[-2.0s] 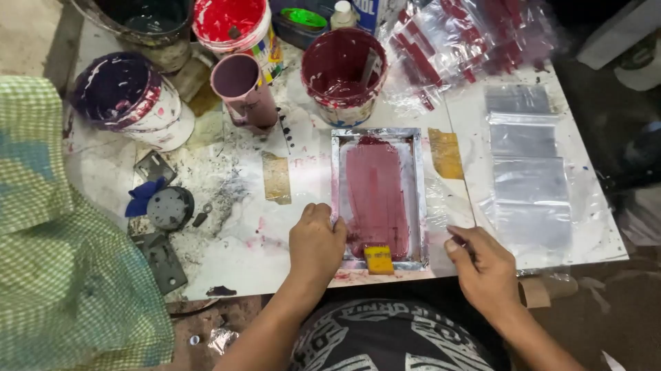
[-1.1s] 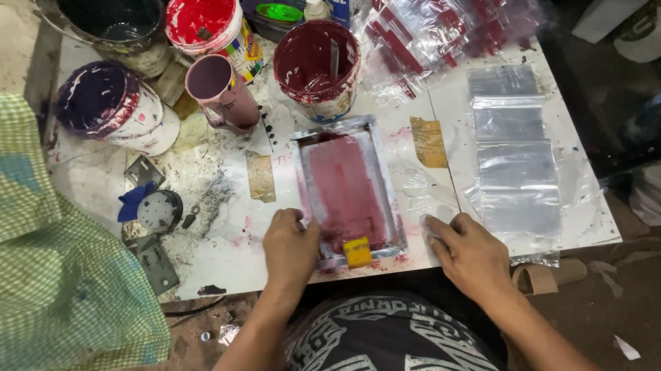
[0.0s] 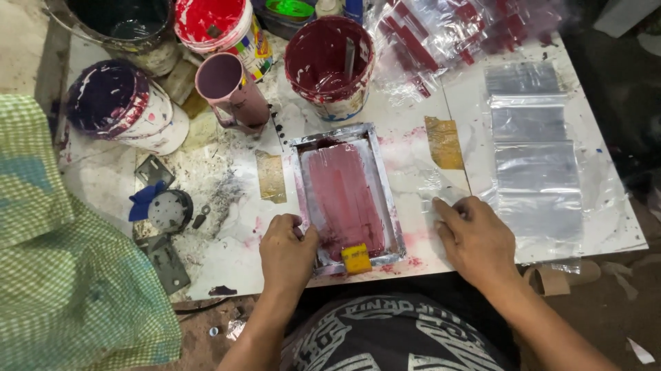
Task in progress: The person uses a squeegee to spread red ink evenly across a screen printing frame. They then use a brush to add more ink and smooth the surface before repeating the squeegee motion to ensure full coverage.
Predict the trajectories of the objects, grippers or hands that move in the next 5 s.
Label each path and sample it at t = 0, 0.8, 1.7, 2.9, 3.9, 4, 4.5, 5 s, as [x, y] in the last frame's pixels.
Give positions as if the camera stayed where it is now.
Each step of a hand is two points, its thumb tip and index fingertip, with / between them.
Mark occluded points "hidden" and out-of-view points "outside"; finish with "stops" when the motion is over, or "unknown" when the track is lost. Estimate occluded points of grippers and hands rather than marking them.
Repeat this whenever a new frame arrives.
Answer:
metal screen printing frame: [345, 200] [352, 203] [394, 197] [397, 204] stops
left hand: [311, 230]/[299, 225] [315, 231]/[303, 228] [355, 225]/[347, 228] [358, 231]/[349, 230] stops
right hand: [440, 224]/[437, 207] [423, 217]/[424, 192] [457, 253]/[453, 231] [460, 269]/[456, 246] stops

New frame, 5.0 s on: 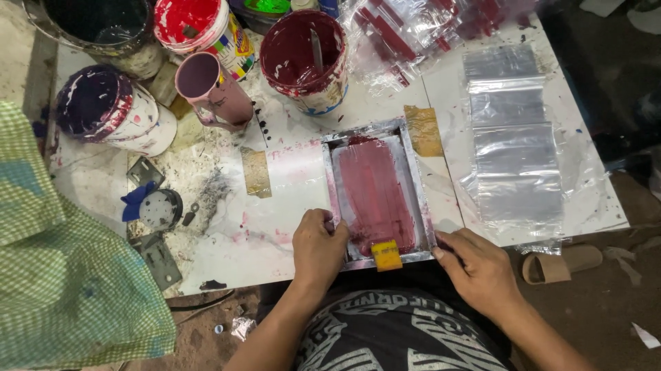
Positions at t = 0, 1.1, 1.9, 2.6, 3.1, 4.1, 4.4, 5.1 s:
left hand: [341, 223]/[333, 222] [341, 223]/[334, 227] [341, 222]/[333, 224] [347, 225]/[333, 203] [369, 264]/[334, 202] [337, 223]/[339, 207] [340, 219]/[337, 207] [348, 227]/[343, 206]
right hand: [438, 252]/[435, 233] [437, 252]/[435, 233] [437, 250]/[435, 233] [437, 253]/[434, 224] [434, 253]/[432, 222] [382, 180]/[380, 154] [356, 117]/[363, 69] [327, 20]/[324, 22]

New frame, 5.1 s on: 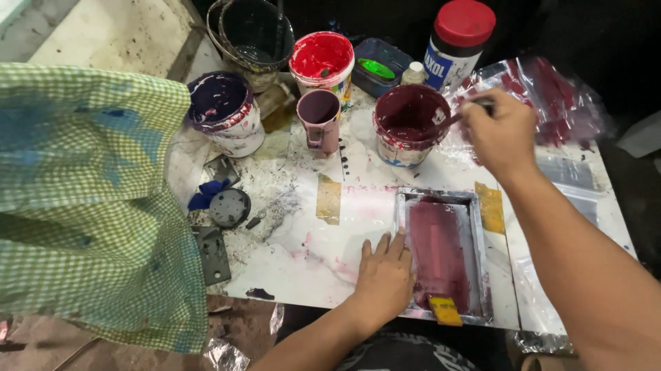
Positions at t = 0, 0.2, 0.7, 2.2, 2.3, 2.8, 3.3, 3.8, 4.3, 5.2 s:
long ink-coated stick: [454, 117] [471, 117] [473, 122] [468, 126] [469, 124] [470, 120] [468, 130] [505, 183] [496, 229] [479, 217]
right hand: [468, 105]/[463, 106] [512, 113]/[509, 111] [519, 143]/[520, 142] [510, 150]/[509, 149] [511, 149]/[507, 149] [512, 148]/[509, 147] [509, 153]/[510, 153] [558, 203]/[554, 208] [546, 238]/[549, 243] [503, 213]/[510, 214]

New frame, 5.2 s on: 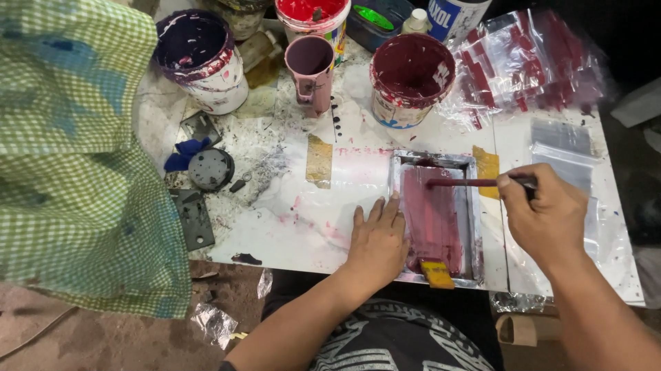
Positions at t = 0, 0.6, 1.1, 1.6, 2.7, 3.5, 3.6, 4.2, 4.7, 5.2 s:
long ink-coated stick: [478, 182] [466, 175] [466, 173] [466, 174] [495, 194] [491, 202] [494, 200] [496, 200] [504, 197] [474, 84]
right hand: [506, 177]/[511, 179] [487, 162]/[492, 166] [487, 160]/[496, 167] [488, 160]/[496, 169] [543, 199]/[542, 205] [540, 207]/[538, 211] [545, 206]/[544, 212] [546, 208]/[543, 212] [551, 203]/[550, 207] [508, 83]/[510, 82]

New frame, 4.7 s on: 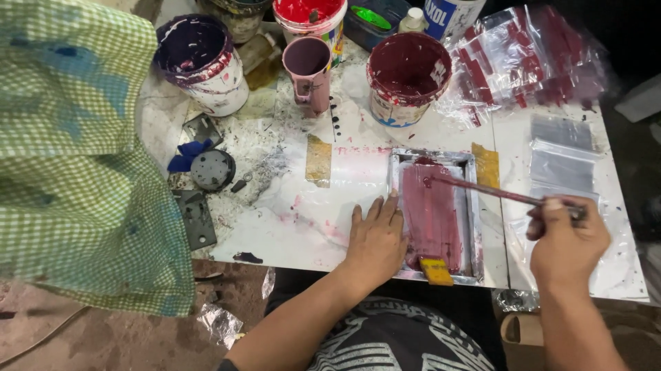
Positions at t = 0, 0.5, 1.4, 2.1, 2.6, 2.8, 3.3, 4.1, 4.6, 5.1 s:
small yellow squeegee: [436, 271] [436, 271] [436, 271] [435, 271] [453, 230] [437, 247] [442, 241] [429, 170] [431, 249] [437, 165]
long ink-coated stick: [503, 194] [468, 81] [438, 79] stops
left hand: [405, 238]/[399, 216] [406, 237]/[400, 215] [406, 239]/[399, 213] [410, 244]/[397, 214] [412, 275]/[399, 214] stops
right hand: [550, 199]/[548, 202] [503, 79]/[504, 78] [441, 84]/[444, 80] [438, 289]/[438, 261] [465, 232]/[463, 225] [446, 254]/[448, 249] [453, 253]/[441, 247] [437, 174]/[439, 172] [459, 257]/[443, 248] [449, 168]/[439, 162]

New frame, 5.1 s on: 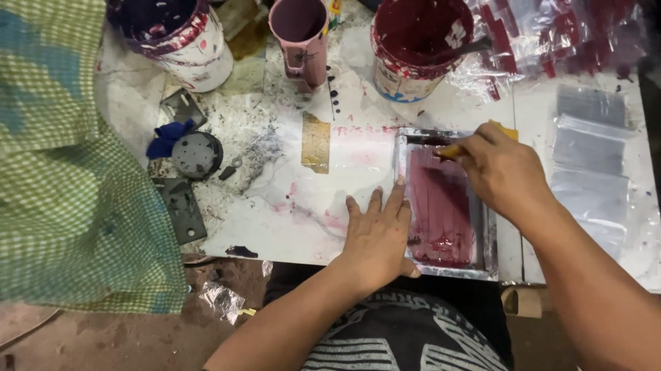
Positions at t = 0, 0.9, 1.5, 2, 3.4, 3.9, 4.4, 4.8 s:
small yellow squeegee: [450, 151] [435, 219] [445, 159] [441, 156] [440, 161] [436, 218] [450, 198] [440, 161]
right hand: [463, 154]/[453, 148] [458, 229]/[454, 224] [450, 164]/[450, 159] [448, 159]/[446, 155] [448, 162]/[445, 158] [456, 233]/[451, 228] [459, 205]/[460, 198] [445, 165]/[444, 158]

